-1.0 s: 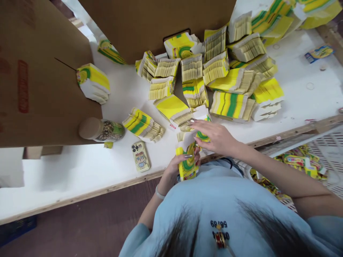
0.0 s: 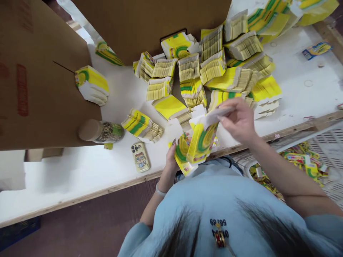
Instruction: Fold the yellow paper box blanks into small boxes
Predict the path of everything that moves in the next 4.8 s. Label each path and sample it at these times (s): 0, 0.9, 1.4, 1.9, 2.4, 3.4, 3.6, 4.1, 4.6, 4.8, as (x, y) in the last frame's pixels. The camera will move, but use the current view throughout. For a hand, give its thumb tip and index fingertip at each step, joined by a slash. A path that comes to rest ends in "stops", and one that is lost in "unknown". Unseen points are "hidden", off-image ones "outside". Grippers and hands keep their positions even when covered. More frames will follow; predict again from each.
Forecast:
stack of yellow box blanks: (183, 150) (187, 159) (209, 129) (209, 126) (209, 122) stops
yellow paper box: hidden hidden hidden hidden (218, 124) (210, 141) (208, 145) (211, 158) (211, 155) (214, 156)
right hand: (212, 119)/(210, 114) (194, 148)/(186, 149) (206, 129)/(207, 133) (216, 121)/(225, 128) (216, 128)/(219, 125) (215, 131)/(221, 127) (214, 139)/(217, 131) (216, 158)/(213, 148) (214, 157)/(207, 136) (223, 152)/(212, 138)

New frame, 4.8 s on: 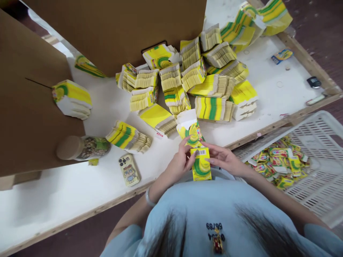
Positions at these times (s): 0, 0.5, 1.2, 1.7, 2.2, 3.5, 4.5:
yellow paper box: hidden hidden (202, 131) (191, 140) (193, 165) (213, 161) hidden
left hand: (194, 153)/(194, 136) (191, 108)/(189, 109) (204, 155)/(186, 116) (187, 142)/(179, 126) (182, 156)/(185, 147) (189, 137)/(188, 126) (196, 152)/(183, 113)
right hand: (208, 159)/(198, 145) (265, 140)/(276, 125) (200, 133)/(191, 124) (196, 140)/(204, 125) (197, 155)/(192, 148) (224, 147)/(215, 141) (200, 132)/(194, 124)

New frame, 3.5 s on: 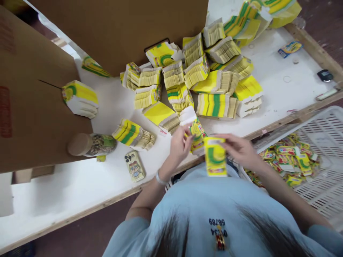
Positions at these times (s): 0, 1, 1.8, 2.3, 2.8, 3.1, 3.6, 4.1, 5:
yellow paper box: hidden (201, 132) (203, 152) (206, 162) (206, 161) (263, 152) hidden hidden hidden
yellow paper box: hidden hidden hidden hidden hidden (194, 125) (200, 114) (198, 130) (202, 132)
left hand: (192, 132)/(190, 122) (198, 146)/(185, 108) (197, 157)/(190, 138) (196, 153)/(206, 146) (200, 154)/(206, 143) (194, 119)/(190, 107) (184, 99)/(183, 109) (200, 142)/(207, 134) unknown
right hand: (227, 142)/(218, 136) (203, 127)/(196, 120) (205, 147)/(209, 139) (210, 167)/(204, 153) (208, 160)/(199, 150) (266, 145)/(259, 139) (218, 121)/(227, 102) (210, 121)/(205, 120) (204, 129)/(200, 121)

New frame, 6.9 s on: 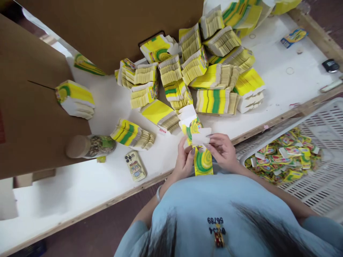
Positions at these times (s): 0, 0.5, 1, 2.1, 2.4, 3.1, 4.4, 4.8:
yellow paper box: (203, 157) (203, 160) (217, 156) hidden hidden hidden hidden hidden
yellow paper box: hidden hidden hidden (198, 132) (199, 134) (199, 139) (206, 159) (292, 147)
left hand: (192, 151)/(196, 140) (198, 152)/(199, 140) (192, 138)/(197, 128) (181, 122)/(188, 121) (205, 155)/(188, 113) (196, 143)/(192, 126) (199, 150)/(206, 142) (194, 112)/(188, 103)
right hand: (207, 147)/(204, 144) (203, 161)/(196, 139) (229, 146)/(220, 139) (192, 139)/(192, 122) (207, 130)/(196, 120) (203, 136)/(209, 119) (206, 157)/(199, 143) (288, 135)/(287, 126)

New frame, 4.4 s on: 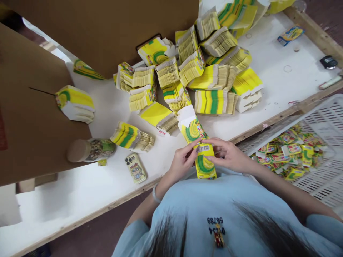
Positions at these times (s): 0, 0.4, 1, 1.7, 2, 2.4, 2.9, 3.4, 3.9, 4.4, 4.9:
yellow paper box: (205, 161) (291, 146) hidden hidden hidden hidden hidden hidden hidden hidden hidden
yellow paper box: hidden (191, 125) (191, 116) (198, 134) (198, 147) (203, 162) (199, 159) (295, 148) hidden hidden hidden
yellow paper box: hidden hidden hidden hidden hidden hidden hidden (191, 125) (191, 119) (201, 130) (195, 131)
left hand: (198, 151)/(204, 143) (192, 113)/(186, 105) (174, 107)/(184, 112) (197, 144)/(201, 133) (193, 149)/(185, 132) (188, 149)/(190, 130) (195, 149)/(199, 136) (189, 110)/(181, 105) (178, 110)/(184, 110) (208, 154)/(196, 124) (195, 144)/(197, 144)
right hand: (205, 159)/(197, 145) (286, 134)/(285, 124) (191, 122)/(190, 104) (205, 130)/(203, 123) (202, 143)/(203, 133) (207, 159)/(202, 144) (204, 161)/(194, 145) (290, 131)/(292, 127) (191, 125)/(193, 109) (205, 133)/(194, 122) (203, 130)/(203, 134)

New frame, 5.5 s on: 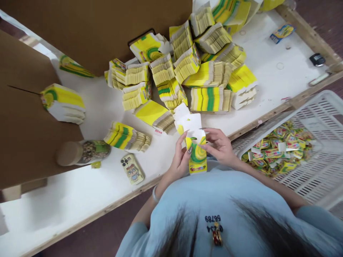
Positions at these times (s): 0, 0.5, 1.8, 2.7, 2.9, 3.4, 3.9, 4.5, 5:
yellow paper box: (196, 150) (199, 161) hidden hidden hidden hidden hidden hidden hidden
yellow paper box: hidden hidden (186, 126) (187, 129) (195, 133) (191, 129) (198, 155) (197, 159) (198, 159)
left hand: (190, 152)/(185, 134) (186, 147)/(197, 139) (176, 115)/(174, 106) (198, 142)/(183, 117) (201, 151)/(190, 119) (191, 140)/(195, 134) (195, 154)/(194, 142) (190, 149)/(192, 137) (191, 150)/(194, 137)
right hand: (201, 147)/(201, 132) (202, 155)/(196, 144) unknown

